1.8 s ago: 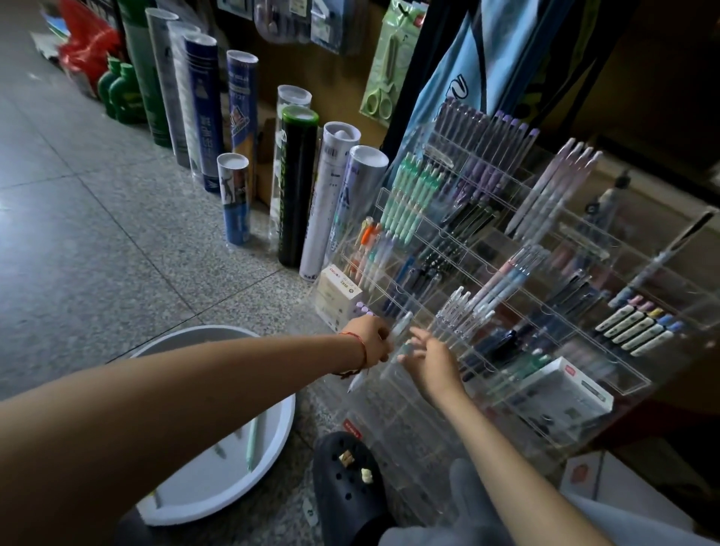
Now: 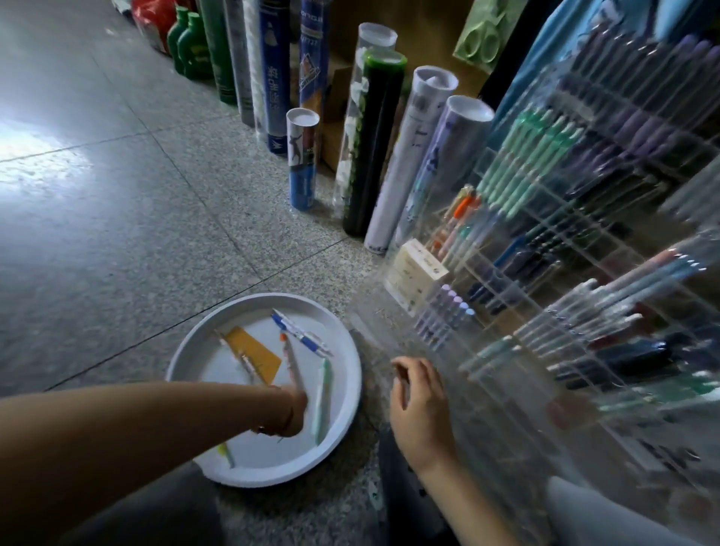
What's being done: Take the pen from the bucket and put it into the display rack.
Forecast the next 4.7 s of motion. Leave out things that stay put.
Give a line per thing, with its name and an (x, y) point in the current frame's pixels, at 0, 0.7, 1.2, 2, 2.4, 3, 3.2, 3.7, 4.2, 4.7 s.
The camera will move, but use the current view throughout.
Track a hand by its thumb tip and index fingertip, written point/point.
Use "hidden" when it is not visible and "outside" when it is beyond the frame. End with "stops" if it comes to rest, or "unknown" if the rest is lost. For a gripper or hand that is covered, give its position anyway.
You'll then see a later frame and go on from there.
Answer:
yellow and white pen: (225, 453) (199, 394) (260, 365) (543, 423) (525, 365) (535, 373) (568, 399) (582, 421) (563, 422) (577, 184)
clear gray pen: (252, 369) (252, 369) (275, 380) (528, 426) (577, 393) (513, 403) stops
left hand: (280, 425)/(275, 425) (205, 416)/(184, 409) (273, 368)/(279, 369) (528, 435)/(546, 442) (516, 381)/(530, 379) (516, 383)/(535, 391) (543, 410)/(567, 427) (551, 428)/(555, 421) (487, 421)/(518, 371) (448, 252)/(456, 222)
right hand: (404, 374)/(396, 357) (251, 397)/(261, 384) (270, 394)/(267, 396) (564, 406)/(566, 387) (591, 386)/(600, 374) (548, 395)/(561, 363) (559, 375)/(551, 378) (609, 390)/(600, 380) (574, 402)/(571, 390) (619, 143)/(613, 141)

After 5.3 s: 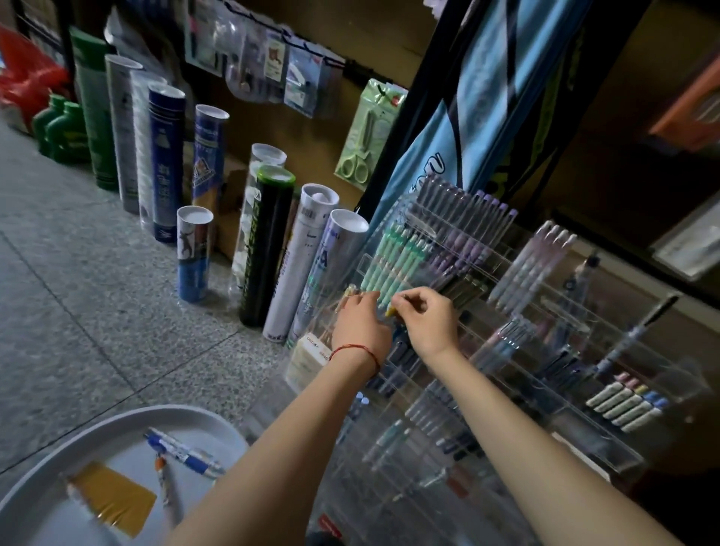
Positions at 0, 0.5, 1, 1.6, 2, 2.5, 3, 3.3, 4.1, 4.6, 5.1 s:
yellow and white pen: (390, 311) (393, 306) (395, 301) (397, 308) (390, 311) (388, 314) (386, 317) (396, 312) (425, 297) (434, 361) (420, 386)
left hand: (373, 320)/(376, 285) (382, 319)/(382, 288) (335, 341)/(348, 321) (354, 346)/(374, 321) (353, 347)/(367, 304) (356, 341)/(371, 302) (358, 341)/(370, 304) (358, 343)/(368, 305) (352, 343)/(368, 314) (391, 370)/(411, 319) (385, 366)/(407, 321)
right hand: (394, 296)/(393, 300) (390, 307)/(390, 312) (397, 285)/(401, 290) (412, 278)/(412, 279) (395, 296)/(396, 295) (381, 312)/(384, 313) (387, 303)/(389, 307) (382, 312)/(386, 314) (436, 259)/(435, 263) (437, 345)/(439, 351) (429, 360)/(436, 353)

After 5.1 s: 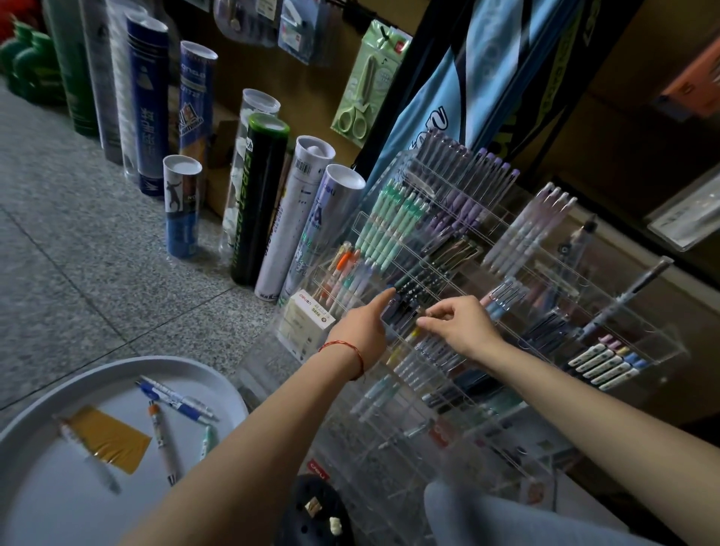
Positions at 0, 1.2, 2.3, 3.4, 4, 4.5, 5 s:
mint green pen: (207, 442) (207, 456) (437, 438) (389, 405) (382, 404) (374, 392) (375, 394)
left hand: (372, 324)/(395, 282) (212, 443)/(221, 440) (407, 468)/(429, 472) (353, 425)/(379, 364) (340, 441)/(352, 375) (345, 439)/(358, 376) (118, 508)/(120, 486)
right hand: (415, 320)/(422, 313) (207, 471)/(199, 481) (438, 420)/(431, 409) (403, 392)/(400, 387) (380, 407)/(392, 406) (371, 403)/(378, 375) (199, 459)/(209, 447)

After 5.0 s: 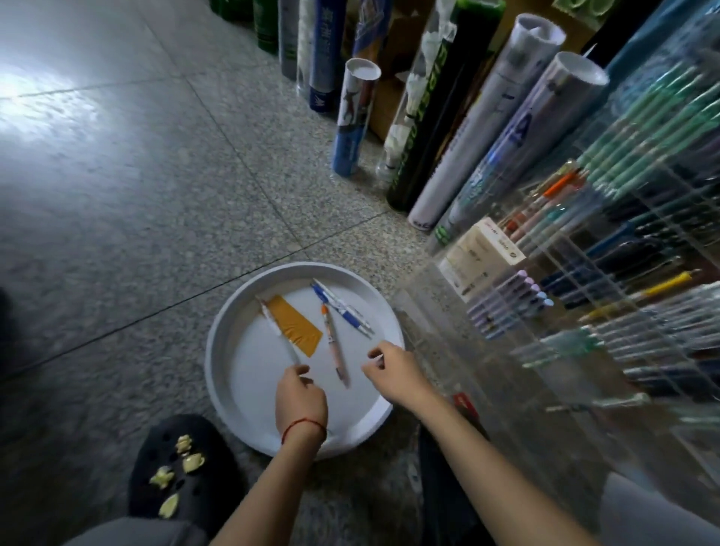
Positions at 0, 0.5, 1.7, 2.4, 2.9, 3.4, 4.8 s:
orange and pink pen: (333, 342) (330, 333) (651, 427) outside outside outside hidden
white and pale pink pen: (279, 332) (266, 325) (678, 386) outside outside outside outside
left hand: (303, 381)/(301, 365) (279, 342)/(262, 337) (641, 423)/(655, 440) outside outside outside outside
right hand: (364, 362)/(369, 354) (333, 358)/(339, 361) (703, 436)/(700, 441) outside outside unknown

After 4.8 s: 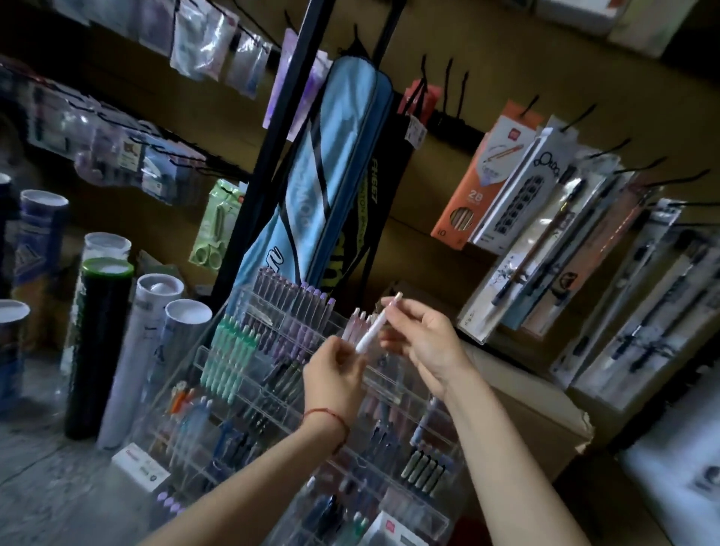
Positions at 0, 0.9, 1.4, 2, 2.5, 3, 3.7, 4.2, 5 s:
white and pale pink pen: (372, 330) (375, 341) (368, 358) stops
slim white pen: outside outside outside outside outside outside outside outside (288, 437)
blue and white pen: outside outside outside outside outside outside outside outside (219, 443)
left hand: (363, 355)/(361, 360) (341, 370)/(358, 306) (181, 394)/(205, 399) outside outside outside outside outside (243, 454)/(244, 457)
right hand: (385, 310)/(378, 305) (379, 324)/(377, 330) (262, 321)/(252, 315) outside outside outside outside (335, 524)/(331, 510) (308, 412)/(306, 402)

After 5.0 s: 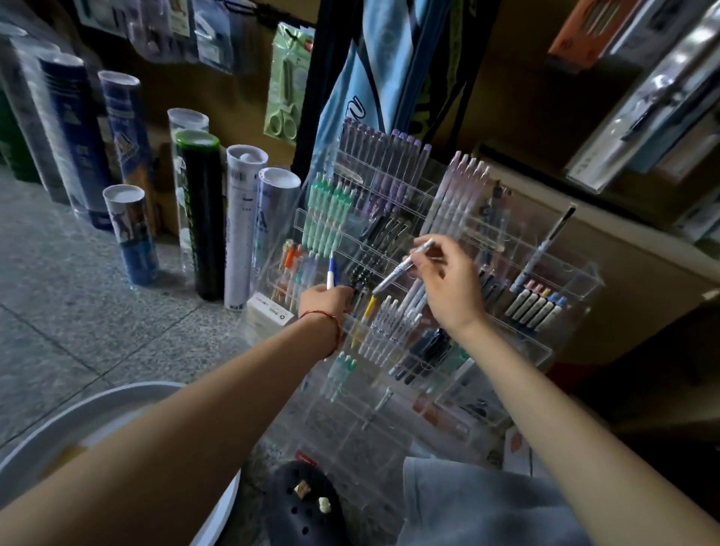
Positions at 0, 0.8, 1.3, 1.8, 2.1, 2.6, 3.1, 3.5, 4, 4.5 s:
slim white pen: (403, 267) (374, 315) (379, 296) (372, 309) (369, 321) stops
blue and white pen: (331, 284) (332, 284) (344, 288) (355, 289) (356, 287) (367, 333) (370, 342) (422, 318) (405, 393) (382, 406)
left hand: (352, 293)/(353, 295) (337, 297)/(338, 299) (348, 300)/(350, 305) (346, 297)/(351, 298) (348, 297)/(357, 306) (375, 334)/(379, 333) (365, 360)/(364, 366) (309, 397)/(321, 381) (341, 406)/(373, 368) (348, 429)/(381, 379)
right hand: (413, 252)/(410, 244) (376, 304)/(378, 300) (387, 270)/(381, 272) (377, 296)/(375, 298) (375, 303)/(372, 305) (390, 294)/(375, 289) (383, 317)/(376, 314) (444, 287)/(436, 283) (421, 384)/(419, 381) (392, 395)/(396, 394)

